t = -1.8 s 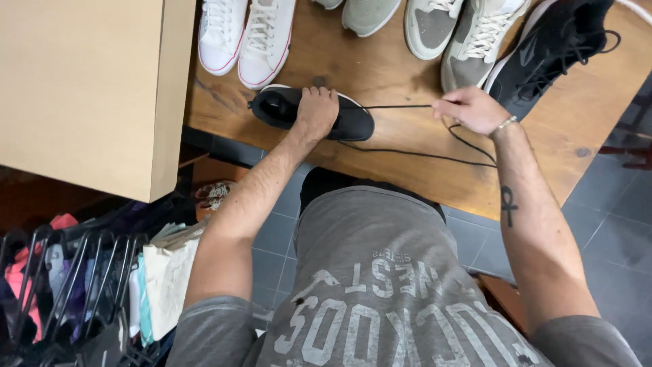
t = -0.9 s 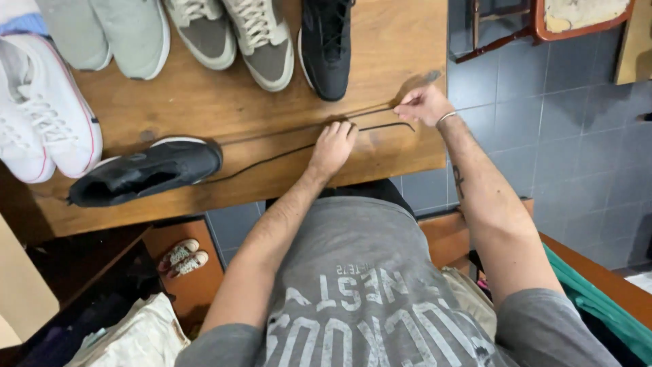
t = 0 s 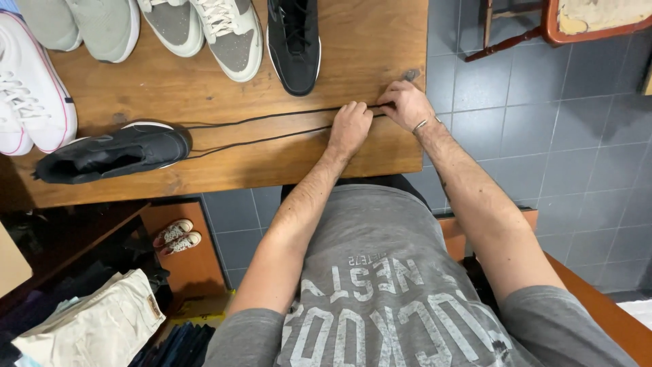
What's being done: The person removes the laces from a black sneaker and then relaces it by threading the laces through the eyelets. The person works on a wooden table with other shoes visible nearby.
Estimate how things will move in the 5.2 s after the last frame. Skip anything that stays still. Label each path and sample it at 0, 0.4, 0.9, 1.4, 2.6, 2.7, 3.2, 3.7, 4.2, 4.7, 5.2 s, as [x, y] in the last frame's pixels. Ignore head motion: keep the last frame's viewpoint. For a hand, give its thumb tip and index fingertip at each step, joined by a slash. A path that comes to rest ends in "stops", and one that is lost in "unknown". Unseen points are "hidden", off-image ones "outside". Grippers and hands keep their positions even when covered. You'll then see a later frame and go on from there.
black shoelace: [275, 137] [277, 137] [276, 137] [262, 142] [267, 138] [269, 137] [279, 138] [275, 138] [263, 114] [233, 119] [277, 113]
left hand: [367, 116]/[364, 120] [359, 132]/[356, 130] [162, 163]/[160, 162] [133, 152]/[139, 159] [136, 146]/[145, 152] [136, 147]/[146, 153] [126, 149]/[137, 154] [127, 147]/[133, 152] [141, 150]/[133, 152] [142, 157]/[131, 151] [131, 165]/[134, 158]
right hand: [381, 108]/[380, 103] [429, 113]/[429, 110] [327, 113]/[325, 109] [148, 140]/[133, 129] [160, 140]/[152, 131] [163, 140]/[154, 131] [166, 139]/[157, 131] [165, 139]/[156, 131] [171, 124]/[175, 120] [196, 125]/[205, 124] [299, 111]/[296, 107]

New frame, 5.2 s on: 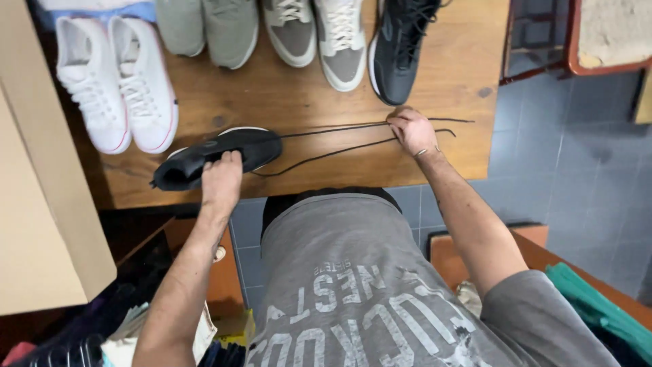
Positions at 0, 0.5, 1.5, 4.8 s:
black shoelace: [357, 126] [353, 148] [356, 153] [378, 147]
left hand: [232, 170]/[235, 163] [230, 171]/[237, 165] [223, 180]/[232, 172] [286, 197]/[283, 186]
right hand: [388, 124]/[385, 121] [423, 137]/[421, 133] [452, 139]/[454, 133] unknown

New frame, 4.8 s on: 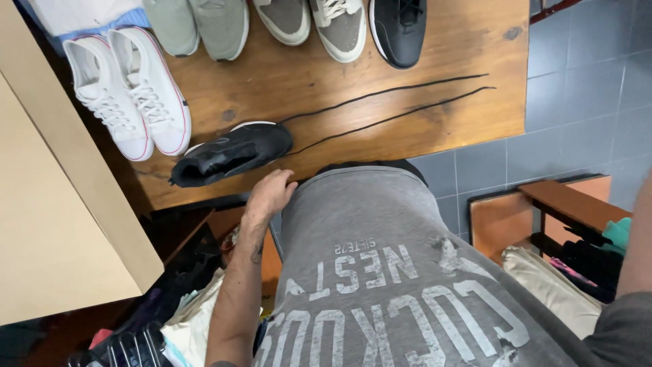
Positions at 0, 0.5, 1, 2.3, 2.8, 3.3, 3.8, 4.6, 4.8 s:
black sneaker with white sole: [232, 154] [232, 154] [232, 154] [219, 154] [219, 158] [222, 159] [223, 160] [226, 167] [227, 166]
left hand: [293, 184]/[290, 173] [292, 184]/[289, 173] [279, 176]/[279, 165] [247, 147]/[248, 155] [241, 149]/[243, 154] [240, 149]/[242, 153] [241, 151]/[245, 155] [240, 160]/[242, 160] [240, 160]/[242, 160]

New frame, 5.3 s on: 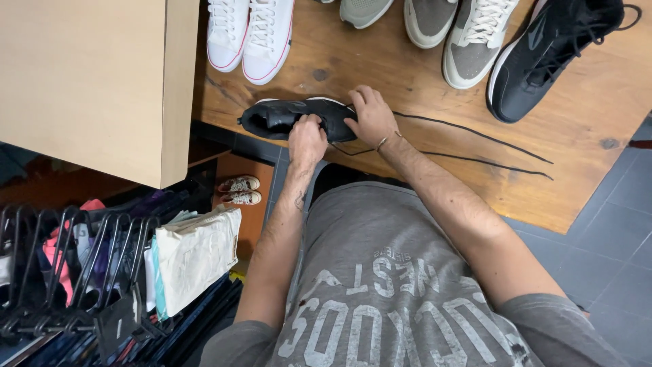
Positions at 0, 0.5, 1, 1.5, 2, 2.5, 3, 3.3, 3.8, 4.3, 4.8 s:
black shoelace: [440, 155] [439, 121] [436, 121] [440, 120] [439, 136] [439, 159] stops
left hand: [321, 131]/[319, 122] [316, 142]/[316, 126] [312, 136]/[315, 125] [315, 138]/[316, 126] [323, 141]/[318, 127] [308, 136]/[312, 134] [305, 142]/[311, 133] [304, 143]/[309, 134] [312, 147]/[315, 136] [312, 143]/[314, 135] [319, 143]/[319, 135]
right hand: [346, 123]/[353, 98] [341, 115]/[346, 106] [337, 109]/[344, 110] [347, 112]/[351, 111] [416, 142]/[420, 134] [471, 157]/[480, 146] [506, 177]/[510, 172] [514, 180]/[515, 181] [529, 182]/[525, 181] [526, 183]/[527, 182] [533, 188]/[537, 188]

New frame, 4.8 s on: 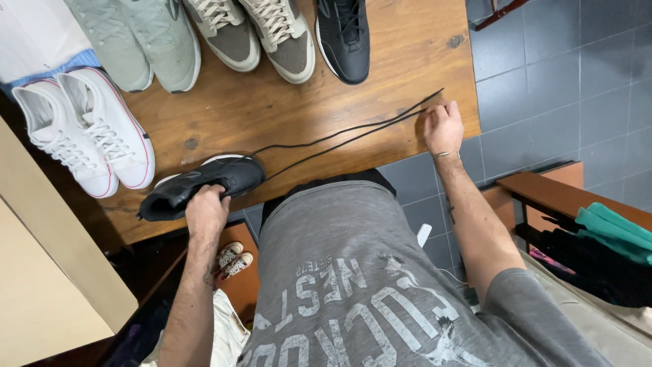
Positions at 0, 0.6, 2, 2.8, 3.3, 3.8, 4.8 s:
left hand: [227, 199]/[223, 191] [228, 191]/[237, 198] [237, 196]/[241, 197] [235, 198]/[239, 199] [242, 196]/[246, 198] [267, 187]/[269, 188] [269, 180]/[270, 180]
right hand: [427, 115]/[428, 113] [280, 165]/[272, 153] [260, 181]/[246, 163] [257, 181]/[244, 164] [266, 176]/[264, 170] [335, 152]/[335, 147] [400, 122]/[403, 117]

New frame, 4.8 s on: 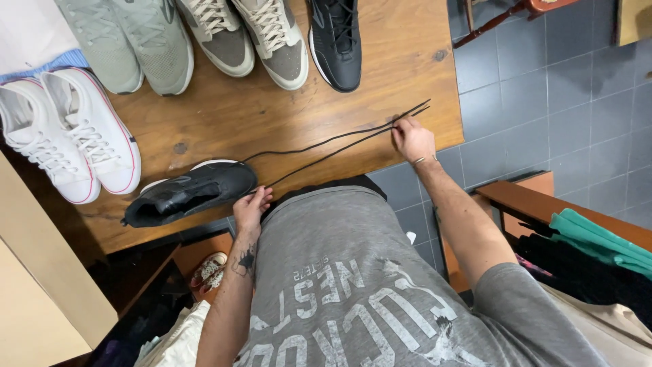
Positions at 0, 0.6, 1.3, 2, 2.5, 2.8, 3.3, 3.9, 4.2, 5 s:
left hand: [263, 187]/[264, 187] [250, 195]/[252, 197] [218, 195]/[229, 203] [222, 203]/[228, 209] [228, 198]/[234, 203] [228, 199]/[233, 204] [231, 196]/[238, 203] [223, 196]/[235, 202] [224, 198]/[234, 204] [201, 173]/[206, 166]
right hand: [392, 131]/[395, 126] [413, 126]/[417, 123] [384, 145]/[389, 144] [385, 143]/[388, 143] [397, 124]/[399, 133] [414, 116]/[413, 122] [421, 113]/[418, 118] [426, 112]/[425, 115] [428, 113]/[427, 115] [415, 115]/[419, 109]

